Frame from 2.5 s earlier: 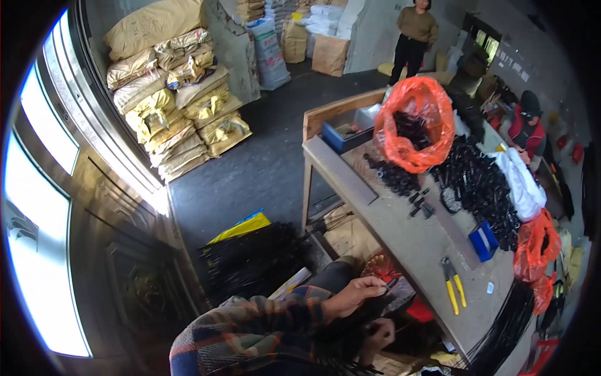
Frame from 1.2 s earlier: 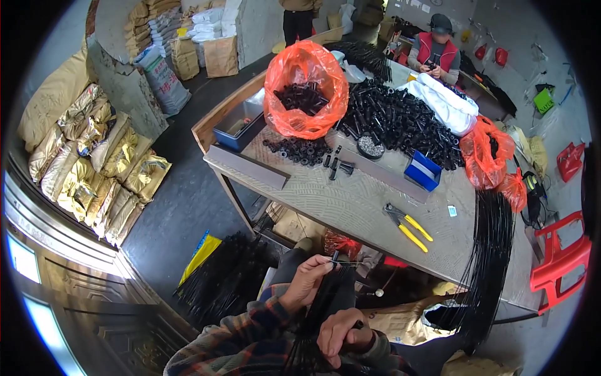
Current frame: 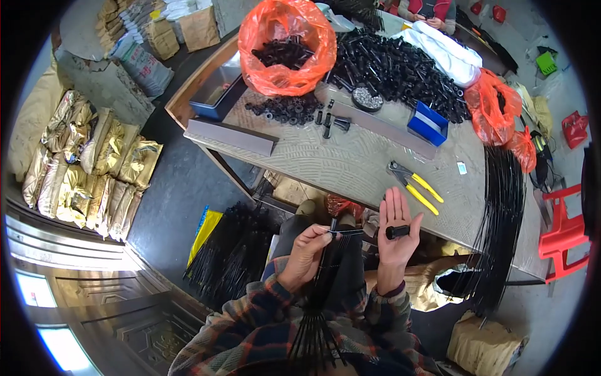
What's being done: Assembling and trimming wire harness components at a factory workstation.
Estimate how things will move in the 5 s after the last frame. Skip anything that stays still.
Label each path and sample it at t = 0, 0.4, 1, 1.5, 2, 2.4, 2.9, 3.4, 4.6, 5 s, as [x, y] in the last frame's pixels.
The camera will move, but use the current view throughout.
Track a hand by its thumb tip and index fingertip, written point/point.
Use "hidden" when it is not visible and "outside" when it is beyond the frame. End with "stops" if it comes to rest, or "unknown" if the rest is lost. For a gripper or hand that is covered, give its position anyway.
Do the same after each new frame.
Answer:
bundle of thin black rods tied with wire: [319, 287] [318, 289] [323, 281] [320, 285] [320, 283] [320, 287] [321, 289] [321, 288] [325, 247] [322, 298]
black plastic sleeve: [398, 231] [407, 232] [386, 260] [362, 287] [352, 297] [355, 299] [368, 275] [366, 275] hidden [373, 192]
right hand: [425, 214]/[400, 192] [437, 210]/[406, 184] [420, 253]/[399, 265] [352, 288]/[340, 302] [344, 301]/[330, 310] [350, 300]/[333, 306] [367, 254]/[355, 256] [365, 259]/[357, 255] [260, 326]/[264, 298] [385, 164]/[361, 182]

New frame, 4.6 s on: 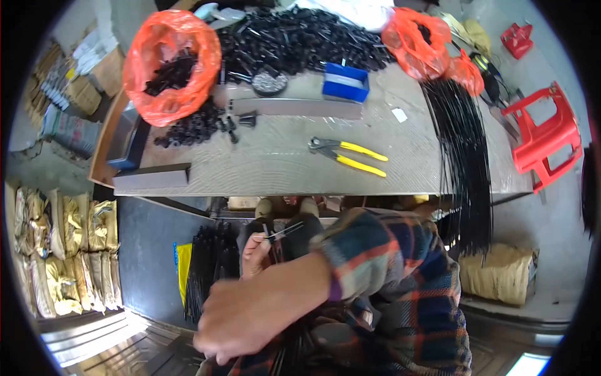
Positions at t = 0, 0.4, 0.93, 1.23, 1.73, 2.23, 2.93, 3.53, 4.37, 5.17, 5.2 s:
bundle of thin black rods tied with wire: [276, 252] [293, 304] [295, 305] [294, 304] [294, 303] [291, 303] [290, 302] [288, 307] [279, 303] [277, 276] [278, 270]
black plastic sleeve: hidden [294, 184] [282, 211] [278, 213] [280, 216] [273, 219] [265, 222] [247, 229] [241, 236] [288, 229] [287, 229]
left hand: [281, 240]/[282, 236] [280, 243]/[278, 239] [286, 247]/[287, 240] [283, 247]/[283, 237] [285, 244]/[283, 229] [280, 243]/[277, 227] [268, 248]/[272, 232] [249, 254]/[262, 236] [246, 261]/[256, 247] [295, 313]/[262, 258] [300, 303]/[263, 252]
right hand: [223, 360]/[218, 333] [294, 150]/[280, 178] [268, 206]/[260, 202] [273, 225]/[262, 195] [262, 223]/[282, 204] [250, 226]/[276, 205] [277, 253]/[292, 223] [272, 257]/[268, 255] [264, 258]/[257, 258] [288, 250]/[287, 247] [286, 254]/[286, 249]

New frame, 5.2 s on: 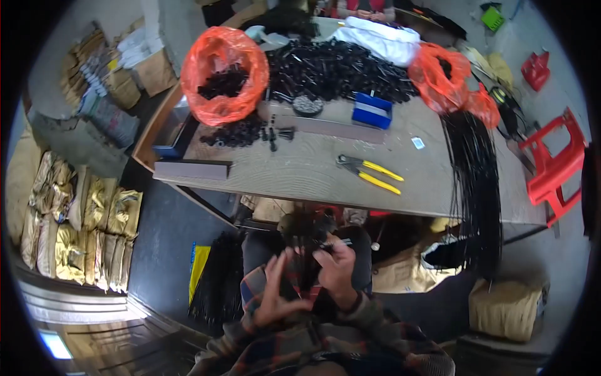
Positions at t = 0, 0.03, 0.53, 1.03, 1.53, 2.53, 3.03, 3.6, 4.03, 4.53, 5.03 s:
bundle of thin black rods tied with wire: [302, 273] [305, 267] [266, 242] [229, 249] [231, 249] [226, 253] [232, 249] [254, 247] [268, 251] [276, 258] [282, 262]
black plastic sleeve: [320, 233] [320, 232] [280, 231] [240, 229] [242, 228] [232, 237] [238, 234] [264, 235] [271, 241] [285, 250] [292, 254]
left hand: [310, 310]/[291, 256] [317, 301]/[294, 250] [283, 249]/[276, 233] [247, 247]/[244, 240] [248, 247]/[247, 234] [241, 253]/[239, 241] [247, 252]/[251, 238] [265, 252]/[266, 244] [275, 254]/[275, 242] [283, 265]/[283, 250] [291, 270]/[284, 243]
right hand: [317, 251]/[317, 247] [315, 253]/[316, 249] [287, 250]/[289, 246] [258, 253]/[259, 245] [259, 249]/[264, 246] [255, 259]/[259, 254] [258, 254]/[263, 250] [273, 258]/[275, 255] [279, 259]/[283, 258] [281, 270]/[292, 254] [281, 271]/[292, 255]

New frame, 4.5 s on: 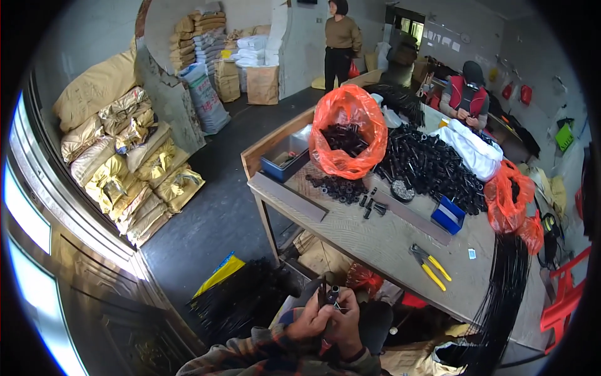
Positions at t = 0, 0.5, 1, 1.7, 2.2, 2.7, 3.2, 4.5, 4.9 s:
bundle of thin black rods tied with wire: [323, 299] [327, 304] [334, 320] [335, 302] [330, 308] [334, 310] [334, 320] [324, 329] [327, 321]
black plastic sleeve: [333, 295] [340, 300] [343, 315] [345, 300] [341, 307] [344, 310] [344, 319] [339, 328] [340, 317]
yellow-handled cutting pliers: [429, 264] [429, 264] [429, 264] [427, 260] [389, 308] [393, 314] [384, 326] [387, 337] [380, 326]
left hand: [328, 307]/[332, 295] [334, 313]/[333, 290] [345, 323]/[344, 305] [353, 312]/[352, 307] [350, 314]/[348, 308] [345, 318]/[351, 310] [348, 325]/[352, 314] [342, 350]/[362, 327] [353, 339]/[359, 316]
right hand: [322, 310]/[337, 300] [326, 311]/[338, 301] [335, 315]/[342, 310] [428, 272]/[440, 268] [401, 313]/[400, 299] [398, 313]/[395, 303] [389, 332]/[391, 327] [391, 365]/[382, 349] [382, 345]/[381, 327]

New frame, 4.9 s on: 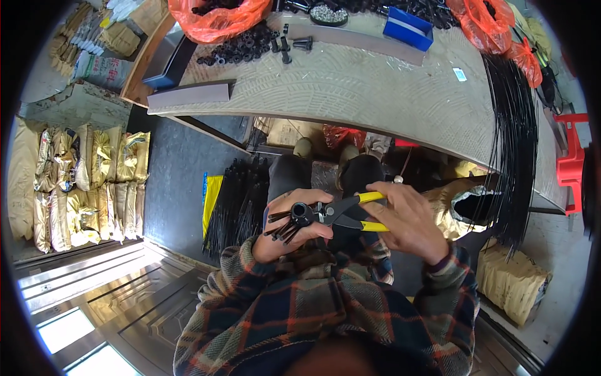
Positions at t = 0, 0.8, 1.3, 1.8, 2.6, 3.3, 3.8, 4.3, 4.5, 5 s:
bundle of thin black rods tied with wire: [286, 226] [240, 215] [239, 211] [247, 223] [258, 204] [238, 175] [224, 190] [222, 198] [241, 189] [280, 212]
black plastic sleeve: [301, 213] [253, 202] [252, 200] [265, 212] [271, 191] [266, 164] [244, 175] [247, 184] [264, 189] [293, 200]
yellow-handled cutting pliers: [359, 211] [334, 182] [326, 201] [332, 220] [339, 201] [293, 227] [311, 201] [310, 202] [316, 203] outside
left hand: [333, 237]/[327, 201] [291, 202]/[258, 146] [288, 209]/[257, 152] [295, 235]/[301, 202] [298, 214]/[298, 185] [241, 182]/[293, 183] [232, 197]/[279, 180] [236, 203]/[280, 188] [235, 192]/[277, 178] [286, 206]/[310, 186]
right hand: [380, 226]/[369, 204] [344, 172]/[326, 149] [343, 209]/[332, 194] [354, 239]/[348, 201] [366, 212]/[350, 191] [323, 239]/[313, 246] [341, 218]/[335, 196] [335, 218]/[321, 185] [320, 222]/[316, 189] [350, 17]/[359, 16]

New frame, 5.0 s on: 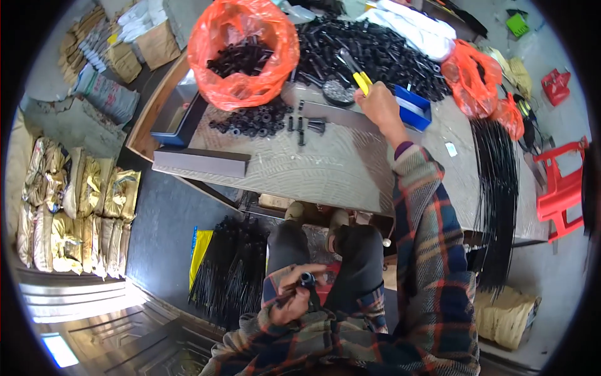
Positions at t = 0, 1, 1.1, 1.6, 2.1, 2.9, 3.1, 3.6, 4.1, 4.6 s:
bundle of thin black rods tied with wire: [296, 291] [260, 269] [269, 281] [277, 313] [276, 301] [260, 297] [261, 295] [259, 299] [260, 296] [260, 302]
black plastic sleeve: [307, 281] [277, 254] [296, 266] [301, 297] [300, 285] [284, 283] [284, 281] [279, 283] [283, 282] [287, 290]
yellow-handled cutting pliers: [359, 77] [354, 193] [359, 232] [358, 273] [347, 280] [346, 279] [348, 272] [343, 274] [343, 282] [355, 287]
left hand: [304, 289]/[320, 267] [268, 270]/[295, 253] [281, 285]/[308, 265] [299, 315]/[312, 295] [288, 299]/[295, 287] [285, 301]/[302, 278] [283, 304]/[303, 273] [283, 305]/[295, 266] [284, 300]/[302, 267] [286, 307]/[311, 285]
right hand: [356, 97]/[364, 96] [329, 226]/[328, 223] [324, 269]/[322, 262] [316, 302]/[317, 297] [312, 305]/[315, 301] [367, 274]/[357, 267] [369, 267]/[359, 250] [369, 268]/[359, 251] [367, 280]/[355, 269] [376, 298]/[368, 289]

